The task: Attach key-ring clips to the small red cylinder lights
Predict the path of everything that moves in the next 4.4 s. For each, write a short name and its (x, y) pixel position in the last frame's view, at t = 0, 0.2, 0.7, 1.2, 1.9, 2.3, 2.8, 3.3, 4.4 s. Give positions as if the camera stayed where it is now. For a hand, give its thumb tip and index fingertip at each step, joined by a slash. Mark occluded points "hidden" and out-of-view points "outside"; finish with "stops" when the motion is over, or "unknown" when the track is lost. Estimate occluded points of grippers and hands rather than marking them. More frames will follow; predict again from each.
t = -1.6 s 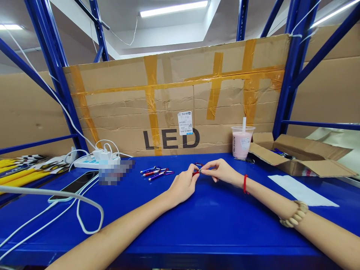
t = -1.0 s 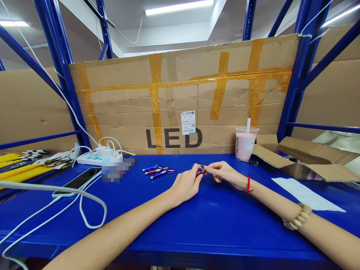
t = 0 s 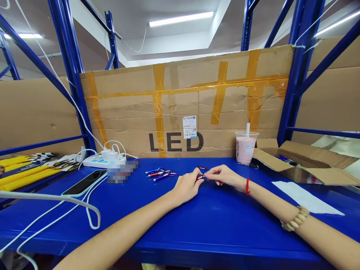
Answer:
left hand: (202, 180)/(202, 177) (201, 180)/(201, 178) (201, 177)/(201, 176) (205, 179)/(208, 180) (203, 179)/(208, 180) (201, 178)/(208, 173) (199, 174)/(202, 173) (199, 175)/(203, 174) (201, 180)/(201, 178)
right hand: (204, 175)/(204, 178) (204, 177)/(204, 178) (204, 174)/(202, 174) (208, 176)/(210, 179) (207, 178)/(207, 185) (206, 175)/(209, 185) (206, 171)/(204, 171) (206, 173)/(204, 172) (205, 176)/(206, 179)

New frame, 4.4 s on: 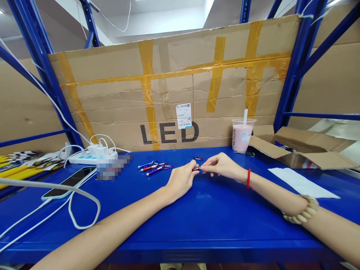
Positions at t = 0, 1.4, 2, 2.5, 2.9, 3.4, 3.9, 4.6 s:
right hand: (200, 168)/(201, 171) (201, 167)/(203, 166) (202, 167)/(205, 170) (199, 162)/(206, 177) (199, 163)/(203, 176) (201, 165)/(200, 164) (201, 168)/(202, 167) (202, 169)/(202, 171)

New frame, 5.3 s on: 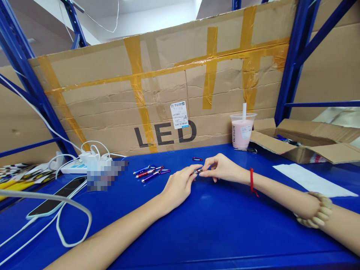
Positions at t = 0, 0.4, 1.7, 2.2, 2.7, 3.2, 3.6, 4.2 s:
left hand: (195, 175)/(202, 168) (192, 173)/(198, 170) (190, 178)/(195, 175) (190, 178)/(197, 174) (190, 179)/(198, 174) (192, 178)/(199, 172) (190, 181)/(200, 175) (189, 181)/(199, 174)
right hand: (200, 175)/(203, 175) (199, 169)/(200, 171) (197, 176)/(188, 171) (197, 178)/(188, 172) (196, 174)/(191, 178) (196, 181)/(191, 184) (196, 178)/(187, 178) (196, 181)/(185, 174)

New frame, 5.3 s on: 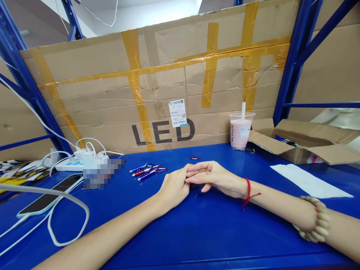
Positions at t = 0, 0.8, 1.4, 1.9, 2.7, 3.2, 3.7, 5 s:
metal key-ring clip: hidden (200, 175) (200, 175) (200, 175) (199, 173) (198, 170) hidden (196, 167)
left hand: (186, 178)/(194, 173) (189, 170)/(192, 166) (190, 170)/(192, 167) (192, 171)/(193, 168) (191, 172)/(194, 168) stops
right hand: (192, 178)/(184, 170) (196, 170)/(196, 167) (196, 179)/(194, 172) (196, 178)/(196, 173) (200, 176)/(195, 170) (199, 174)/(194, 166) (199, 159)/(194, 158) (196, 162)/(193, 162)

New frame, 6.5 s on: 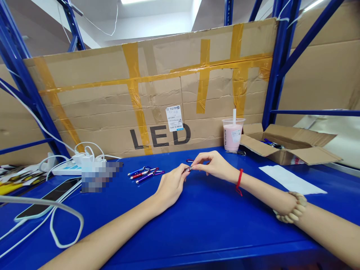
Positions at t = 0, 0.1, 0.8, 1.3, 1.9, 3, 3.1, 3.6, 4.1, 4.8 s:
metal key-ring clip: (190, 169) (191, 170) (191, 176) (191, 173) (189, 172) (190, 168) (190, 168) (191, 172) stops
left hand: (187, 171)/(188, 175) (188, 173)/(191, 175) (189, 179)/(193, 182) (187, 177)/(191, 179) (187, 176)/(193, 175) (185, 172)/(188, 172) (186, 172)/(188, 171) (188, 174)/(191, 175) (188, 176)/(191, 175) (188, 176)/(188, 178)
right hand: (192, 167)/(191, 167) (194, 169)/(193, 169) (190, 176)/(197, 185) (189, 174)/(197, 183) (190, 172)/(196, 182) (193, 168)/(191, 167) (193, 168)/(192, 167) (193, 170)/(194, 170) stops

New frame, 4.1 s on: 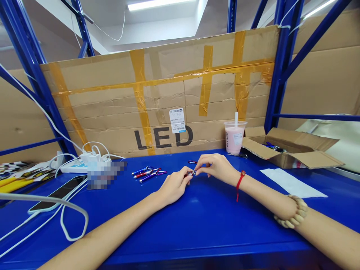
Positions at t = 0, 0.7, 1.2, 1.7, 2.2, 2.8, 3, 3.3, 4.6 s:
right hand: (196, 171)/(197, 172) (195, 173)/(196, 173) (194, 173)/(196, 174) (194, 175)/(196, 179) (193, 173)/(197, 178) (193, 166)/(192, 167) (195, 164)/(193, 164) (194, 170)/(191, 168) (191, 175)/(191, 172)

